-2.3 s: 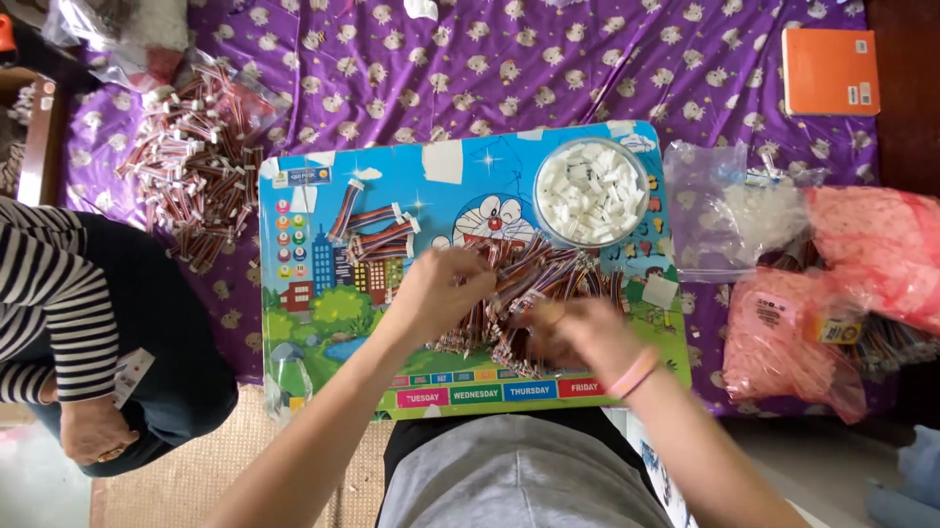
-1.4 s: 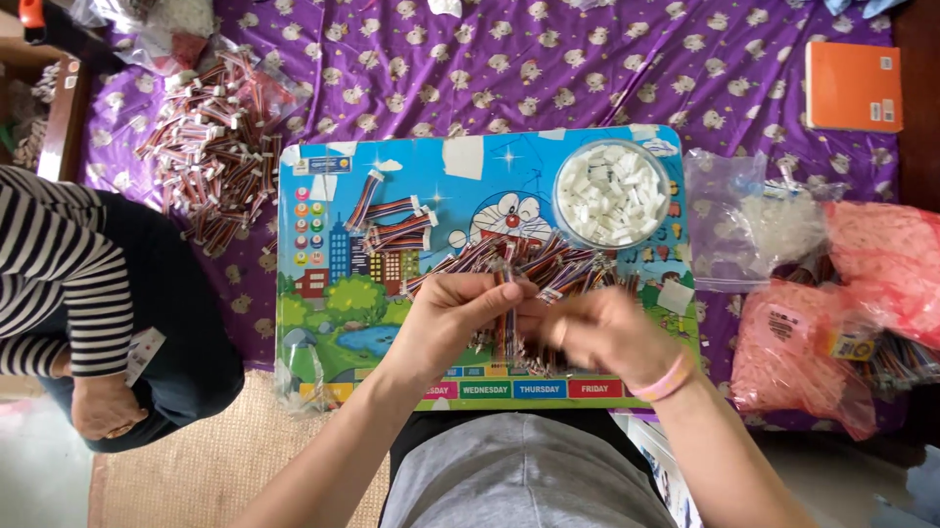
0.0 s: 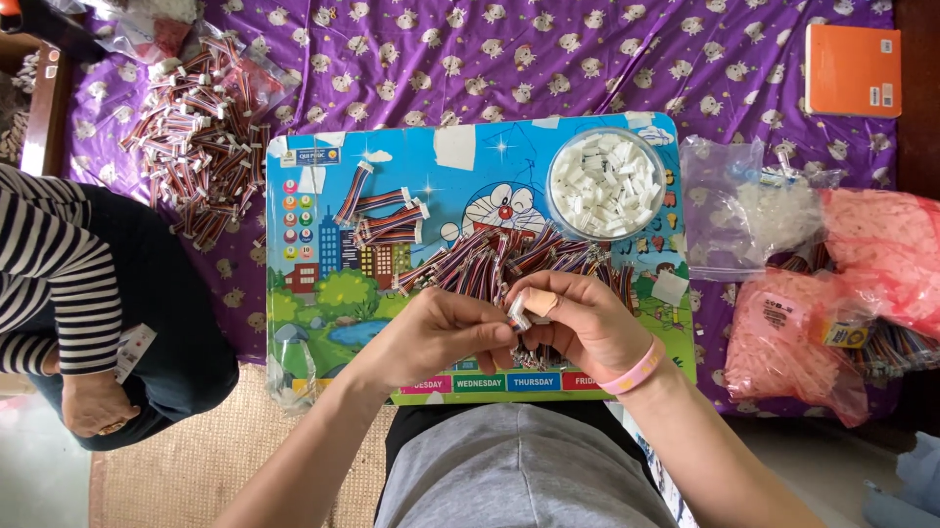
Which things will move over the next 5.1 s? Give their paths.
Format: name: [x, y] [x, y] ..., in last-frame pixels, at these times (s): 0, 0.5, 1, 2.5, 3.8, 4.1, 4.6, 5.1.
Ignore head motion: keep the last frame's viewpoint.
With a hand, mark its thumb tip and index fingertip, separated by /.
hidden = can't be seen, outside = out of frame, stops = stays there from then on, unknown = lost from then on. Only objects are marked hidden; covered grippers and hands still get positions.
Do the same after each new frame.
multicolored ribbon cable: [496, 327] [491, 327] [468, 335] [465, 334] [469, 325] [478, 317] [476, 318] [432, 259]
small white plastic connector: [519, 307] [509, 314] [515, 319] [508, 322] [508, 316] [515, 312] [509, 318] [457, 248]
left hand: [515, 333]/[524, 342] [510, 338]/[519, 346] [499, 335]/[502, 342] [496, 340]/[500, 344] [497, 302]/[496, 324] [499, 317]/[502, 335] [494, 317]/[488, 340] [435, 260]/[439, 264]
right hand: [528, 297]/[510, 292] [522, 321]/[505, 311] [532, 319]/[515, 307] [526, 327]/[513, 310] [516, 317]/[511, 300] [522, 315]/[515, 301] [502, 321]/[503, 304] [531, 271]/[526, 269]

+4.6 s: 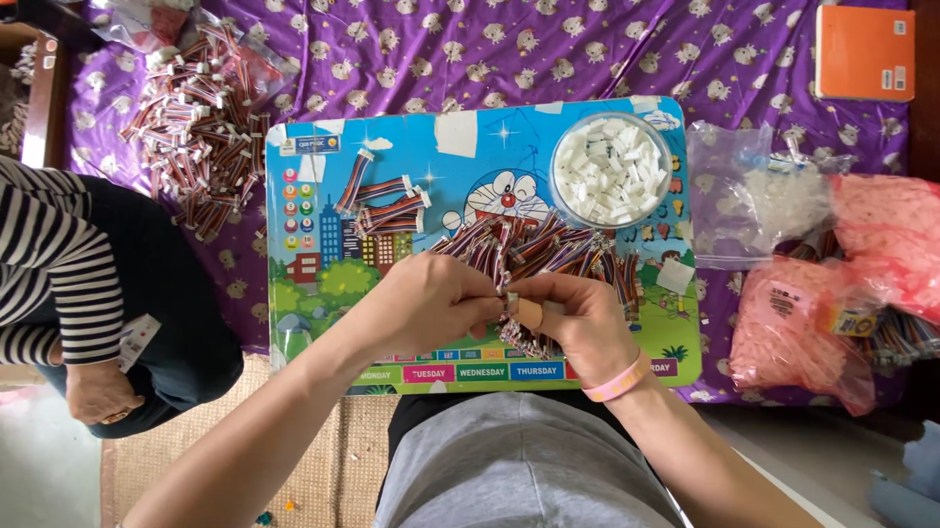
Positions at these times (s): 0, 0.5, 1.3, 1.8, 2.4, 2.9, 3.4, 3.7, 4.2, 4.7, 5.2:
multicolored ribbon cable: [479, 304] [434, 245] [381, 176] stops
multicolored ribbon cable: hidden hidden hidden [541, 252] [507, 263] [516, 301] [514, 315] [512, 306] [510, 327] [499, 334] [493, 316]
small white plastic connector: [513, 304] [459, 234] [398, 154] stops
left hand: [497, 304]/[491, 328] [437, 248]/[441, 252] [550, 269]/[539, 266] [523, 253]/[534, 261] [519, 248]/[528, 269] [544, 291]/[536, 317] [550, 301]/[541, 332] [534, 287]/[525, 323] [550, 302]/[532, 344] [529, 313]/[527, 335] [523, 282]/[528, 298]
right hand: [505, 309]/[506, 291] [535, 258]/[529, 256] [601, 251]/[592, 256] [527, 284]/[513, 284] [526, 307]/[530, 328] [538, 259]/[529, 266] [538, 259]/[523, 267] [539, 259]/[526, 262] [532, 268]/[516, 269] [524, 267]/[509, 278] [521, 250]/[513, 278]

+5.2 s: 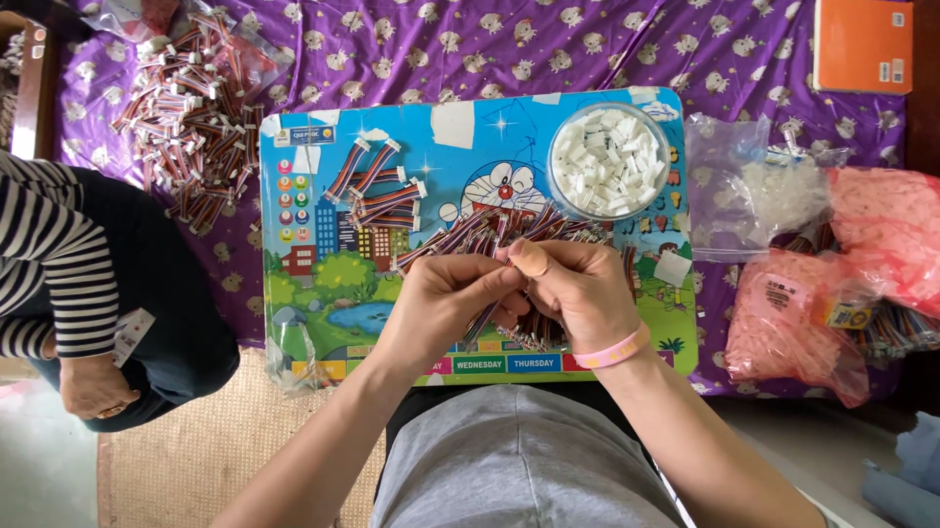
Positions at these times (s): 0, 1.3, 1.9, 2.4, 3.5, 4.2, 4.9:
multicolored ribbon cable: [489, 308] [476, 303] [498, 317] [485, 321] [463, 320] [483, 314] [490, 302]
small white plastic connector: hidden [534, 263] [519, 297] [517, 306] [527, 305] [524, 304] [523, 295]
left hand: [519, 273]/[525, 289] [507, 290]/[515, 295] [520, 326]/[525, 336] [519, 337]/[530, 336] [509, 319]/[510, 325] [505, 321]/[514, 322] [507, 310]/[511, 318]
right hand: [517, 241]/[509, 270] [542, 268]/[506, 264] [528, 314]/[516, 298] [523, 313]/[511, 296] [539, 312]/[528, 295] [530, 308]/[523, 295] [519, 302]/[518, 291]

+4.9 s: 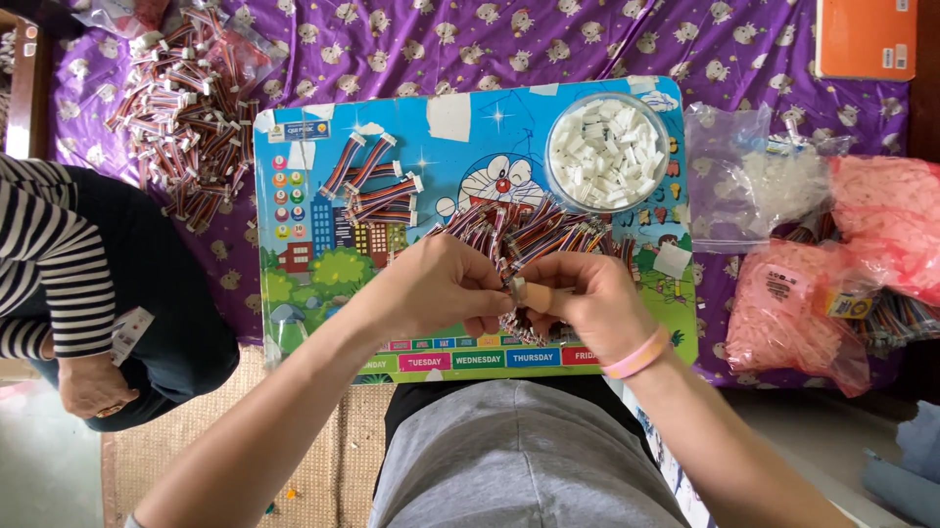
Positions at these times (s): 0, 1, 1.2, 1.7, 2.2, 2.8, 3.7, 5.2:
multicolored ribbon cable: [485, 296] [478, 291] [479, 292] [363, 183] [350, 177] stops
multicolored ribbon cable: hidden hidden hidden hidden [512, 213] [491, 238] [498, 315] [479, 313]
small white plastic connector: [519, 289] [514, 284] [511, 290] [437, 219] [375, 159] stops
left hand: [503, 304]/[508, 312] [498, 285]/[498, 305] [497, 288]/[505, 304] [380, 191]/[383, 188] [505, 223]/[486, 239] [516, 253]/[511, 285] [544, 277]/[547, 294] [509, 306]/[515, 319]
right hand: [516, 296]/[515, 285] [514, 287]/[512, 278] [509, 293]/[509, 287] [594, 209]/[585, 210] [542, 247]/[531, 256] [491, 285]/[495, 290] [513, 248]/[505, 268] [527, 276]/[515, 269]

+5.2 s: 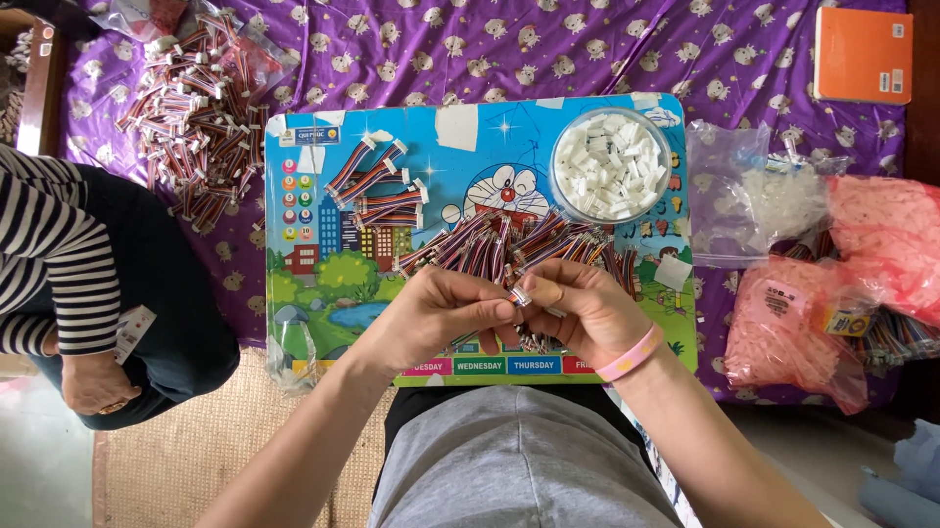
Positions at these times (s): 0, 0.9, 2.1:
multicolored ribbon cable: [486, 317] [463, 324] [475, 318]
small white plastic connector: [527, 283] [526, 306] [520, 304]
right hand: [532, 283]/[521, 276] [539, 310]/[524, 291] [532, 311]/[518, 293]

